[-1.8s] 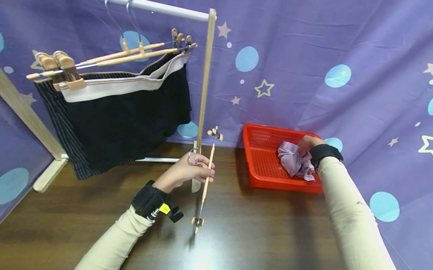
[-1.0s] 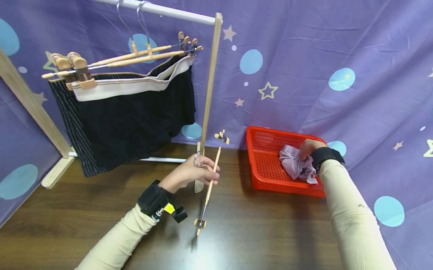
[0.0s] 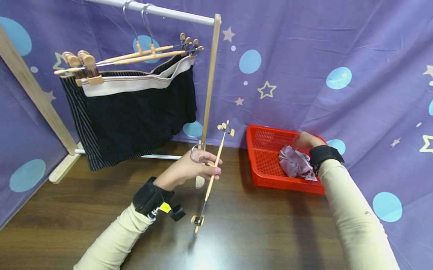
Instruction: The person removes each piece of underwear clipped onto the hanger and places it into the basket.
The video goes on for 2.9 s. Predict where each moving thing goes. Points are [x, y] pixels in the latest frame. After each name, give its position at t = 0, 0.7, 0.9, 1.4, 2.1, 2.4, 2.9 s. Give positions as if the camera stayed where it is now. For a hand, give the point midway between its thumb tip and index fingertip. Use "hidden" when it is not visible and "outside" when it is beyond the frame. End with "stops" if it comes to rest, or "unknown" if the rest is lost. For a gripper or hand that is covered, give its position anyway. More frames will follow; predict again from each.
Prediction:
wooden clip hanger: [214, 173] [195, 167] [189, 160] [179, 124] [149, 86] [122, 64] hidden
left hand: [217, 168] [198, 166] [192, 160] [181, 126] [152, 87] [124, 65] unknown
right hand: [289, 148] [255, 115] [237, 112] [209, 107] [196, 108] [196, 108] unknown

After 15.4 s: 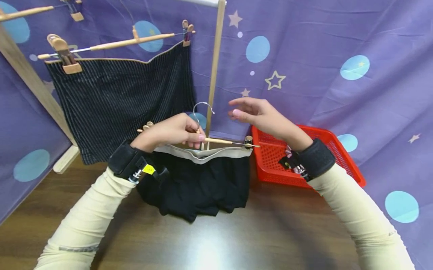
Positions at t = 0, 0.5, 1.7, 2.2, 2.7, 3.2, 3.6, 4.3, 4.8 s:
right hand: [226, 111] [235, 132] [234, 138] [233, 139] [233, 138] [235, 137] stops

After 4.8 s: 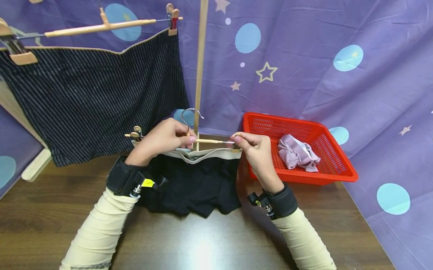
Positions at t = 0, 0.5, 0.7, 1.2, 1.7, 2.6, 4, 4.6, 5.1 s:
wooden clip hanger: [194, 140] [195, 140] [194, 140] [195, 140] [195, 140] [196, 142] [200, 152] [212, 154] [211, 153]
black underwear with white waistband: [192, 184] [192, 183] [192, 184] [190, 184] [189, 184] [190, 185] [191, 188] [196, 194] [202, 198]
left hand: [189, 142] [189, 142] [189, 142] [190, 143] [189, 143] [191, 145] [199, 156] [210, 158] [212, 152]
right hand: [228, 136] [228, 136] [228, 136] [228, 137] [228, 136] [229, 137] [239, 133] [248, 122] [243, 131]

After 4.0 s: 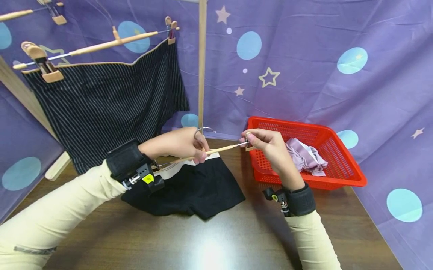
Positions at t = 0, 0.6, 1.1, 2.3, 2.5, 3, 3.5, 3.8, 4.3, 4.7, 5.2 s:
wooden clip hanger: [202, 154] [214, 156] [212, 155] stops
black underwear with white waistband: [194, 187] [198, 193] [203, 198] [188, 214] [188, 214] [185, 216] [185, 217] [187, 218] stops
left hand: [201, 158] [211, 159] [213, 154] [212, 155] [213, 154] [213, 155] [212, 157] [213, 156] [213, 156] [213, 154] [212, 150]
right hand: [240, 135] [248, 125] [241, 134] [185, 197] [181, 197] [182, 201] [189, 206] [190, 206] [194, 207] [195, 206] [194, 199]

